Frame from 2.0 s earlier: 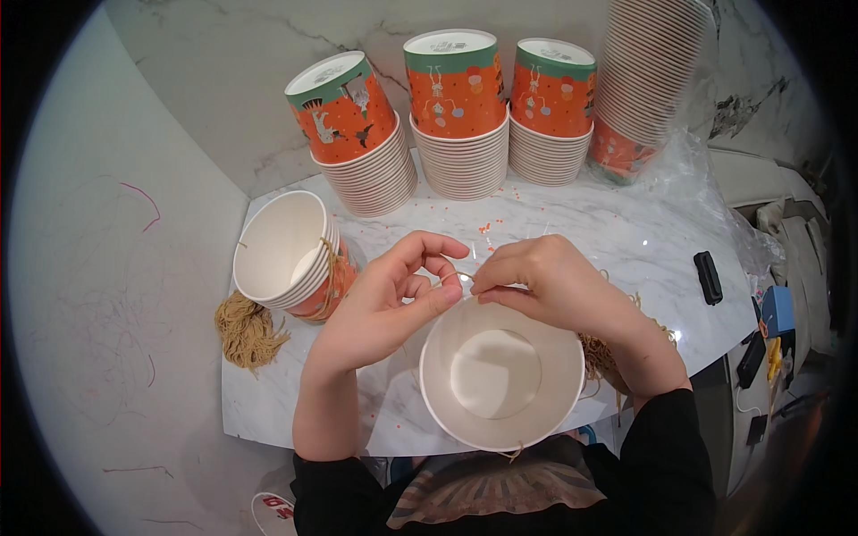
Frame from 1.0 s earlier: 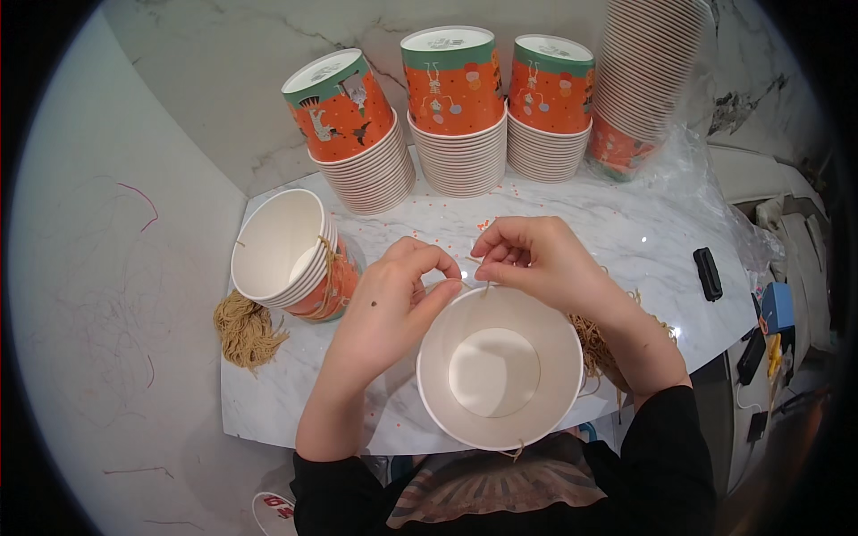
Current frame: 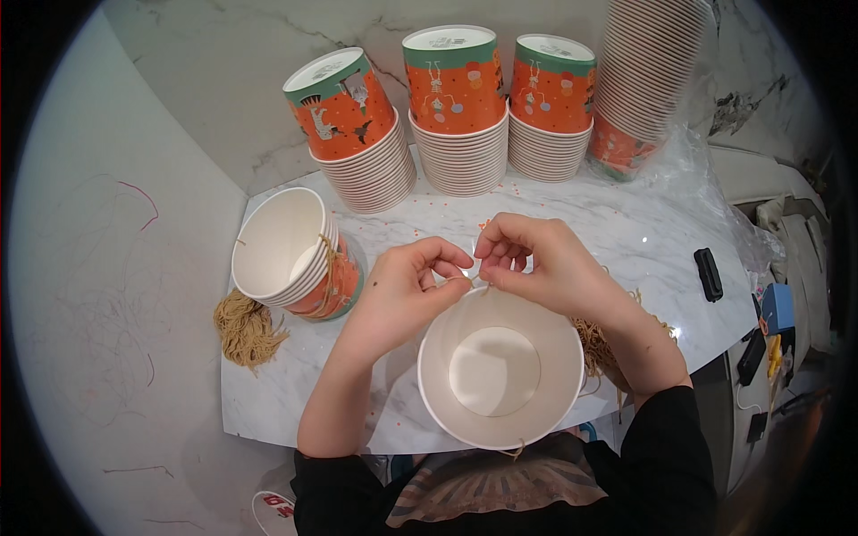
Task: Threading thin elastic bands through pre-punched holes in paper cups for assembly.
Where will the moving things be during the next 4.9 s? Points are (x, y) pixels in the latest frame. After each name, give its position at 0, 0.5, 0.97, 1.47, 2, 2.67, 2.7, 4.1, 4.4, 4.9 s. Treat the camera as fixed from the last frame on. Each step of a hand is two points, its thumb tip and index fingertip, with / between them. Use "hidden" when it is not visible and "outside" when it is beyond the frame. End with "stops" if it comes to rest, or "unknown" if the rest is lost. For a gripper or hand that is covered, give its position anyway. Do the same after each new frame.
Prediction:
left hand: (463, 286)/(461, 267) (468, 285)/(471, 265) (456, 289)/(460, 270) (442, 300)/(436, 290) (455, 294)/(451, 282) (466, 284)/(464, 268) (466, 284)/(465, 266) (460, 275)/(461, 270) (460, 272)/(463, 266) (470, 263)/(470, 256)
right hand: (490, 276)/(486, 259) (487, 273)/(483, 252) (492, 272)/(488, 254) (488, 273)/(487, 257) (487, 272)/(489, 255) (482, 282)/(482, 265) (482, 282)/(482, 264) (478, 291)/(485, 279) (481, 290)/(483, 276) (487, 285)/(488, 273)

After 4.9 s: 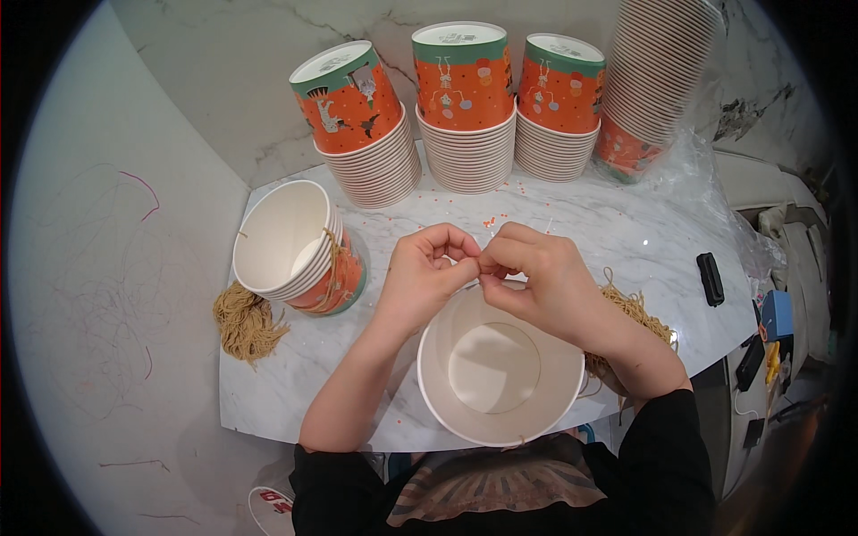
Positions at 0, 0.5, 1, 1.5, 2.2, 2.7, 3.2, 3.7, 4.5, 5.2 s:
paper cup with white interior: (500, 363) (509, 352) (512, 348) (506, 350) stops
left hand: (475, 261)/(476, 254) (484, 248)/(482, 243) (482, 245)/(483, 240) (478, 248)/(478, 244) (479, 247)/(475, 242) (475, 251)/(470, 243) (457, 265)/(462, 259) (473, 258)/(471, 257) (460, 255)/(460, 261) (458, 251)/(459, 257)
right hand: (492, 283)/(494, 272) (498, 266)/(500, 252) (500, 251)/(505, 242) (495, 253)/(502, 246) (490, 262)/(498, 247) (491, 257)/(496, 246) (490, 251)/(492, 252) (493, 257)/(493, 251) (496, 265)/(501, 258) (500, 265)/(503, 258)

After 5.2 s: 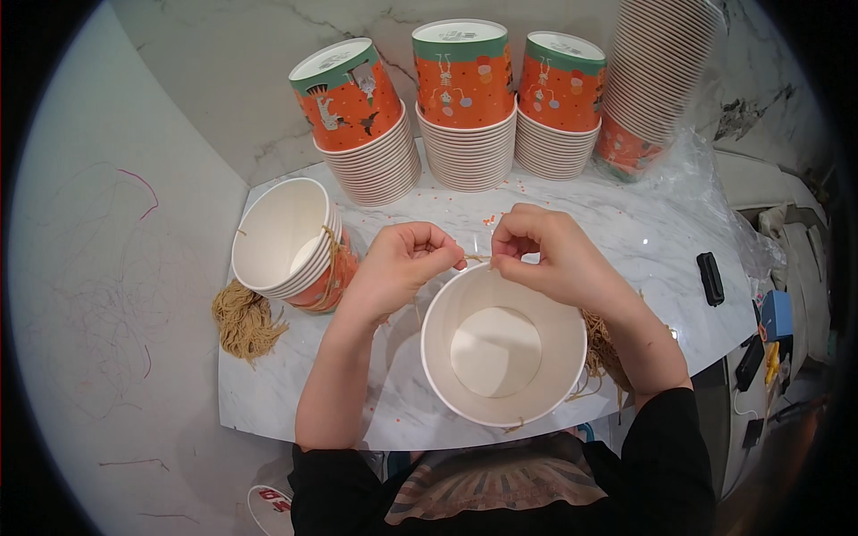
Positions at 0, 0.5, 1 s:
left hand: (459, 249)/(459, 255) (477, 263)/(474, 264) (466, 269)/(464, 269)

